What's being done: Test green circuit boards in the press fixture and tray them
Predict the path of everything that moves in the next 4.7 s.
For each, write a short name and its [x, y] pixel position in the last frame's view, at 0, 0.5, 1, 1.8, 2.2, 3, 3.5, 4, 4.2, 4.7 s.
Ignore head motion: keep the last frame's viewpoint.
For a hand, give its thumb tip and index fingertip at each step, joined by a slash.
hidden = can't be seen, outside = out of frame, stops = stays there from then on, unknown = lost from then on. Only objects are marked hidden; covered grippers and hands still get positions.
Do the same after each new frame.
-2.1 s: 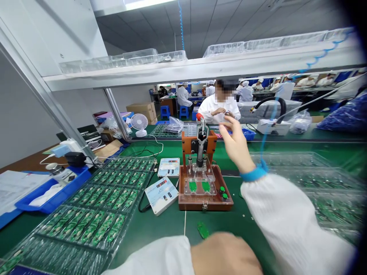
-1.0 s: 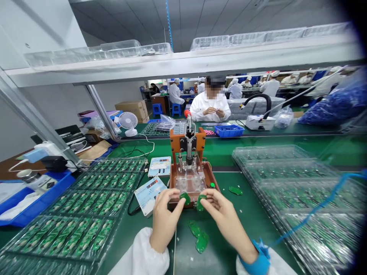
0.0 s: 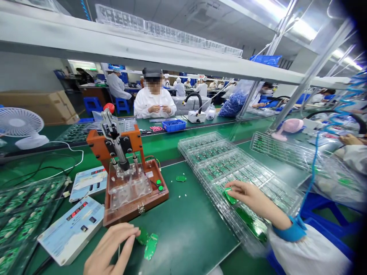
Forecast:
green circuit board: [229, 196] [222, 190] stops
green circuit board: [142, 236] [142, 236] [144, 240] [142, 242] [121, 205] [123, 196] [117, 198] stops
green circuit board: [151, 246] [151, 246] [151, 246] [152, 253] [148, 197] [137, 190] [130, 193] stops
red-handled press lever: [109, 108] [109, 108] [109, 108] [109, 108] [109, 108] [109, 108] [109, 108] [93, 94] [88, 138] [112, 163]
left hand: [130, 242]/[135, 237] [130, 239]/[135, 236] [137, 240]/[139, 239] [142, 253]/[145, 242] [122, 213]/[125, 208] [125, 200]/[126, 198] [157, 233]/[158, 214] [157, 233]/[159, 217] [157, 230]/[159, 218] [157, 228]/[159, 219]
right hand: [227, 191]/[226, 191] [226, 178]/[226, 176] [160, 252]/[157, 248] [161, 260]/[150, 255] [152, 202]/[149, 196] [141, 197]/[138, 191] [146, 133]/[143, 124] [95, 91]/[85, 80] [104, 142]/[74, 127] [119, 175]/[99, 171]

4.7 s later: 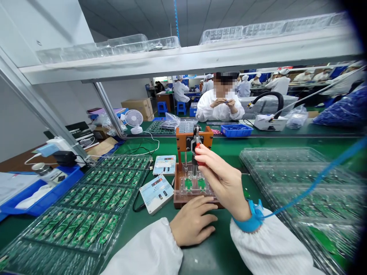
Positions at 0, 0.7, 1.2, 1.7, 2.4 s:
left hand: [216, 229]/[217, 221] [174, 173]/[174, 172] [168, 197]/[168, 169] [167, 196]/[167, 169] [161, 198]/[163, 169]

